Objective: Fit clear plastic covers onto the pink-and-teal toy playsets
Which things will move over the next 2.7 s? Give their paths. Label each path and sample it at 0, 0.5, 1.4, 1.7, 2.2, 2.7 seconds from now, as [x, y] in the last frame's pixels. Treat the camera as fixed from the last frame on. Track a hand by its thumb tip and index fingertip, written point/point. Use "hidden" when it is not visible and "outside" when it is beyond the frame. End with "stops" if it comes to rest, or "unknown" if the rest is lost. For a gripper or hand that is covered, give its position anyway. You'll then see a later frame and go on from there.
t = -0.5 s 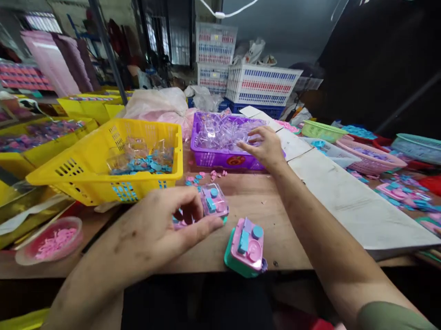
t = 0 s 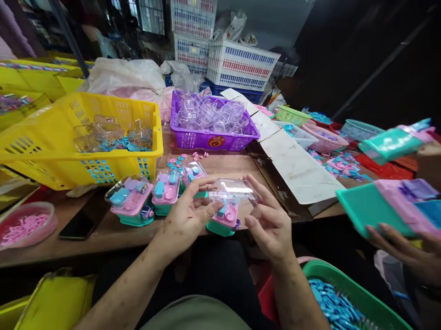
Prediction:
clear plastic cover: [232, 190] [243, 241] [259, 203] [224, 204] [220, 205] [217, 206]
left hand: [225, 204]/[220, 183] [221, 236]/[229, 208] [220, 237]/[219, 192] [229, 243]/[221, 198] stops
right hand: [242, 213]/[247, 225] [270, 284]/[245, 224] [253, 214]/[246, 185] [224, 203]/[215, 185] [221, 207]/[209, 191] [220, 208]/[209, 193]

